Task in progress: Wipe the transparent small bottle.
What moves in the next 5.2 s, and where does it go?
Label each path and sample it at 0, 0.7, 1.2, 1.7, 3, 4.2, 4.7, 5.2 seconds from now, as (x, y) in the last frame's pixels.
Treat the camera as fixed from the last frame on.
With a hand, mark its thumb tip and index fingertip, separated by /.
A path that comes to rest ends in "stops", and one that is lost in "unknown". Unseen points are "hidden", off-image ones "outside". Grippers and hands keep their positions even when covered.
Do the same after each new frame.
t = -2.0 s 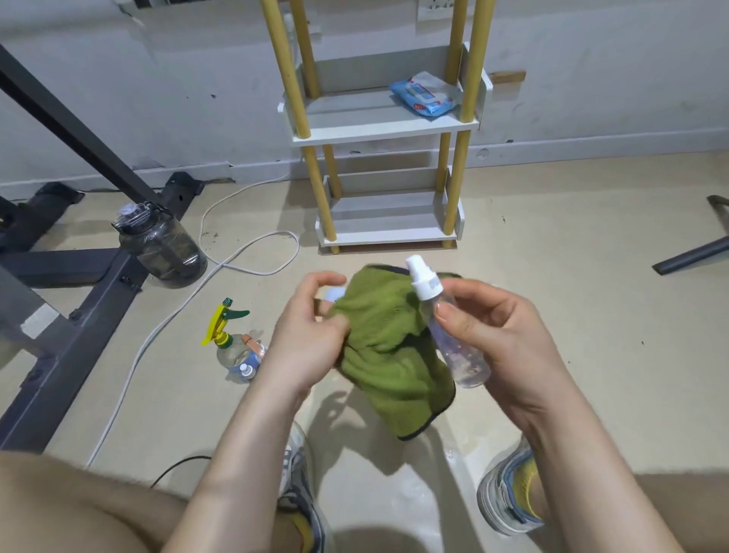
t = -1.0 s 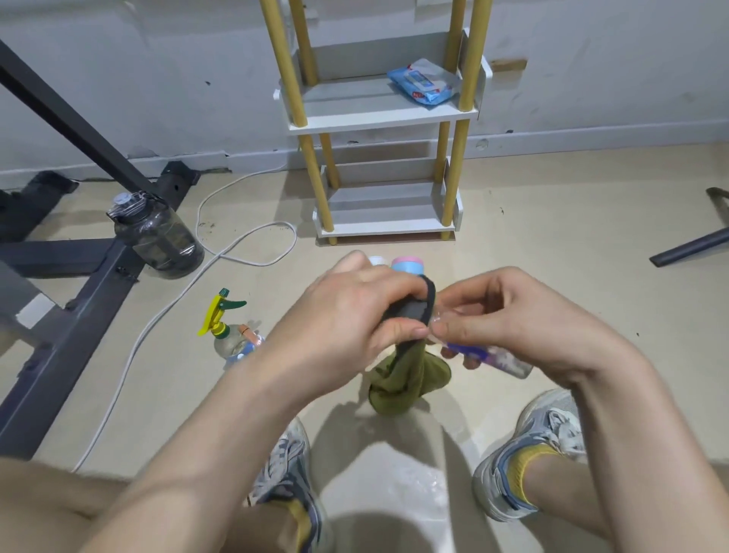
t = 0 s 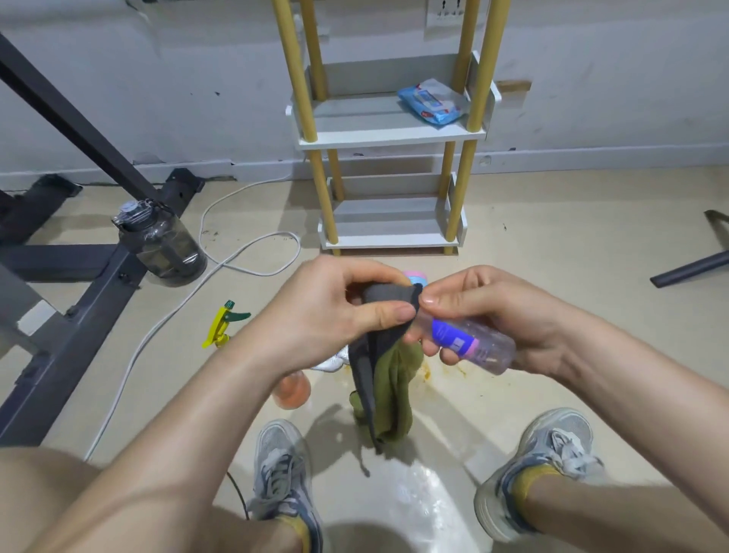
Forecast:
green and gray cleaning cloth: (385, 363) (378, 372) (369, 375) (386, 389) (380, 379) (401, 372) (411, 358) (398, 364)
small transparent spray bottle with purple label: (453, 339) (465, 334) (431, 322) (439, 317) (405, 277) (427, 264) (441, 254) (431, 281)
left hand: (415, 307)/(414, 294) (417, 285)/(424, 303) (389, 272)/(374, 323) (390, 260)/(374, 321) (380, 239)/(406, 262) (434, 290)/(405, 270) (428, 295)/(416, 262) (388, 251)/(373, 314)
right hand: (416, 324)/(409, 330) (413, 310)/(412, 271) (408, 354)/(388, 258) (409, 336)/(397, 270) (399, 256)/(415, 234) (429, 244)/(414, 243) (430, 268)/(402, 266) (455, 260)/(429, 260)

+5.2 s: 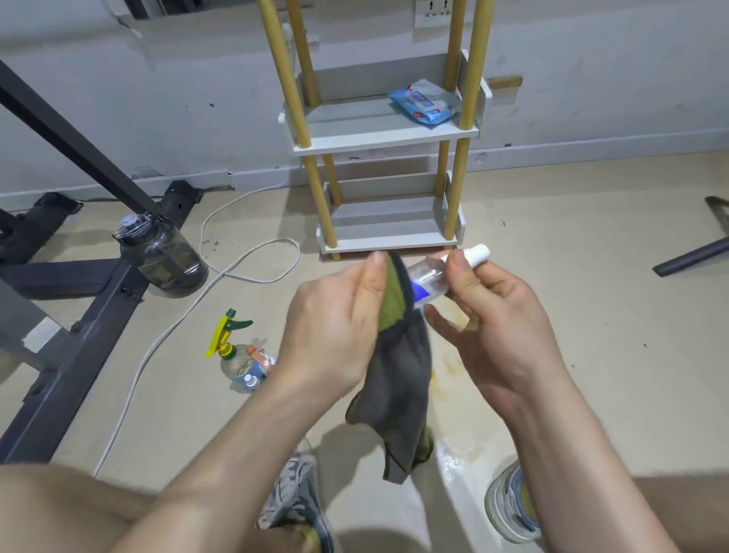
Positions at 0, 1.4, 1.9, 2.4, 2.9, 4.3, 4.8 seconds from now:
green and gray cleaning cloth: (396, 365) (407, 376) (405, 399) (398, 383) (379, 375) (368, 366) (392, 325)
small transparent spray bottle with purple label: (426, 280) (437, 256) (414, 264) (400, 270) (398, 247) (446, 288) (402, 272)
left hand: (381, 252)/(369, 316) (436, 229)/(436, 288) (395, 265)/(412, 263) (396, 260)/(403, 297) (388, 236)/(417, 256) (346, 262)/(368, 264) (400, 267)/(422, 267)
right hand: (448, 258)/(423, 259) (440, 250)/(382, 261) (406, 284)/(387, 272) (405, 298)/(402, 286) (378, 325)/(395, 257) (443, 260)/(426, 253) (416, 286)/(414, 243)

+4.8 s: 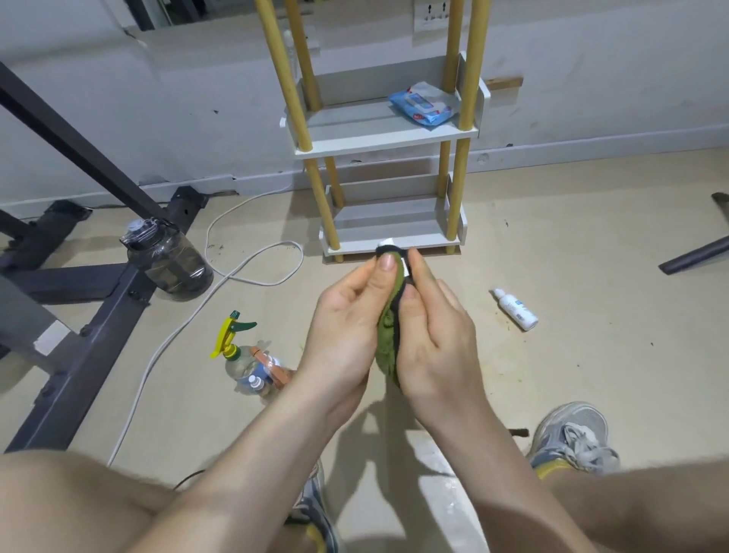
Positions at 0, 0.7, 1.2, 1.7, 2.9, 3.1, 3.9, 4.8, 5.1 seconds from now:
green and gray cleaning cloth: (390, 322) (429, 376) (420, 395) (387, 397) (366, 395) (385, 406) (344, 400) (331, 357) (343, 361)
small transparent spray bottle with purple label: (399, 269) (419, 299) (351, 295) (376, 298) (372, 293) (350, 318) (351, 308) (300, 311) (266, 299)
left hand: (395, 264)/(418, 264) (439, 310)/(438, 294) (353, 247)/(357, 266) (418, 287)/(411, 286) (374, 289)/(366, 252) (349, 296)/(352, 268) (328, 309)/(345, 297) (292, 292)/(296, 308) (261, 299)/(265, 288)
right hand: (411, 283)/(411, 241) (439, 286)/(405, 291) (409, 311)/(386, 335) (423, 284)/(419, 305) (383, 295)/(362, 287) (374, 308)/(346, 322) (353, 291)/(337, 302) (324, 307)/(311, 296) (340, 310)/(330, 310)

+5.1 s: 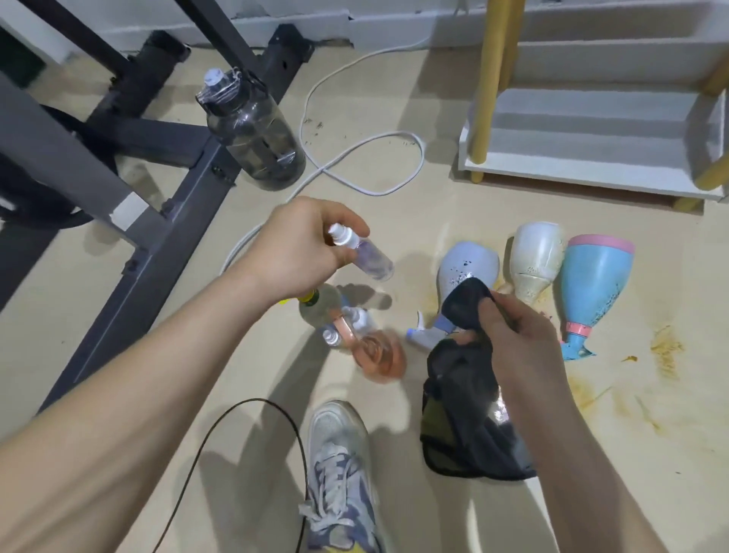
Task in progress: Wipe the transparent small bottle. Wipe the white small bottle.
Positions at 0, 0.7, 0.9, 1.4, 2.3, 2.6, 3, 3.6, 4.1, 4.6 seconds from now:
green and gray cleaning cloth: (467, 393) (434, 411) (435, 411) (529, 451) (509, 426) (507, 436) (549, 453) outside outside outside
small transparent spray bottle with purple label: (364, 253) (317, 356) (320, 343) (320, 352) stops
small white spray bottle with clear cap: hidden (475, 320) (475, 320) (475, 320) (489, 320) (530, 335) (593, 348) outside outside outside
left hand: (356, 251)/(366, 238) (307, 358)/(295, 370) (314, 347)/(316, 353) (370, 470)/(389, 483) (486, 337)/(465, 324) (518, 380)/(516, 370) (551, 420)/(554, 395) (688, 507)/(617, 481) outside (707, 525)/outside
right hand: (482, 301)/(464, 296) (440, 350)/(423, 355) (447, 359)/(425, 368) (593, 382)/(571, 399) (547, 351)/(535, 339) (513, 357)/(508, 345) (555, 383)/(566, 349) (687, 506)/outside outside/(677, 520) outside/(643, 502)

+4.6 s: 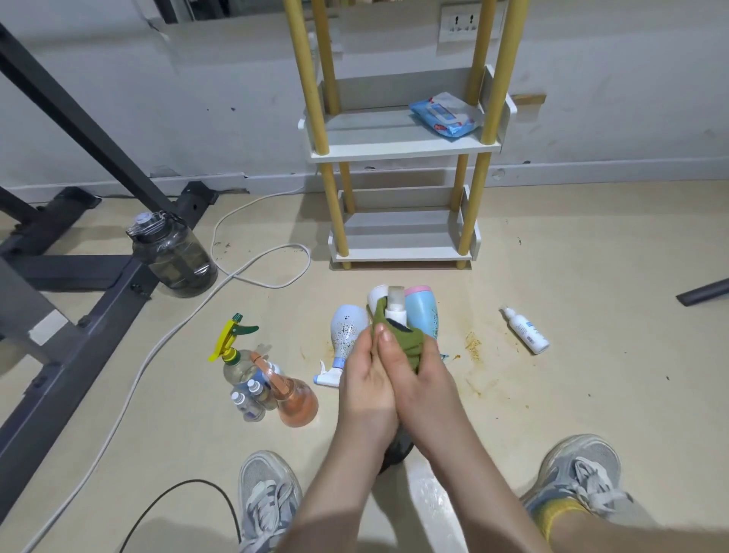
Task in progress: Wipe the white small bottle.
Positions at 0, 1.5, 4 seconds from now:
green and gray cleaning cloth: (402, 348) (393, 354) (400, 398)
left hand: (392, 332)/(403, 337) (404, 317)/(398, 310) (390, 360)/(396, 386)
right hand: (381, 330)/(381, 339) (434, 316)/(427, 303) (415, 310)/(391, 344)

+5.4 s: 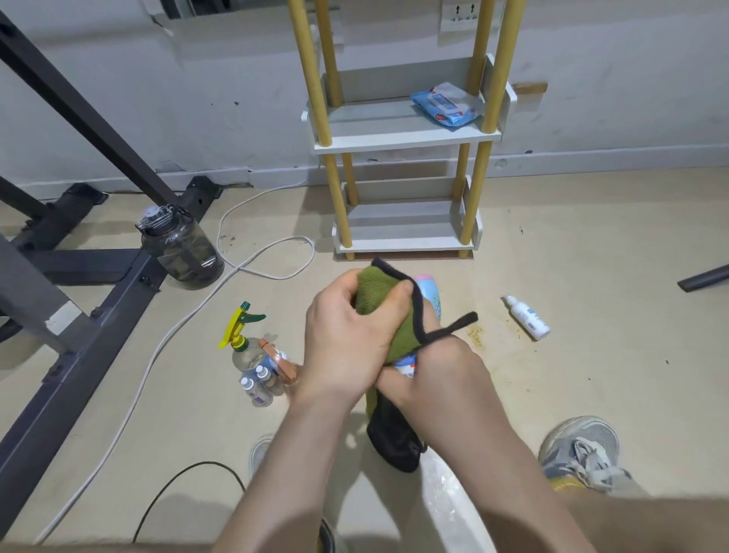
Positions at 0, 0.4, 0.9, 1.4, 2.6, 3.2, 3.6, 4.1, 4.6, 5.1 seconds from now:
green and gray cleaning cloth: (394, 336) (378, 386) (373, 355) (371, 368) (370, 383) (359, 403) (376, 416) (372, 412) (409, 350) (423, 369)
small white spray bottle with clear cap: (406, 359) (401, 326) (419, 309) (411, 337) (418, 340) (388, 373) (444, 405) (434, 402) (426, 327) (441, 310)
left hand: (413, 280)/(402, 296) (372, 290)/(398, 302) (348, 282)/(365, 295) (361, 284)/(363, 283) (374, 304)/(385, 278) (368, 332)/(356, 357) (388, 351)/(401, 350) (373, 340)/(389, 334) (417, 338)/(420, 303) (446, 348)/(431, 302)
right hand: (377, 366)/(394, 283) (384, 366)/(376, 337) (399, 344)/(395, 288) (383, 343)/(371, 316) (383, 318)/(378, 344) (357, 395)/(370, 353) (394, 387)/(413, 400) (380, 371)/(411, 395) (425, 306)/(398, 311) (438, 305)/(406, 301)

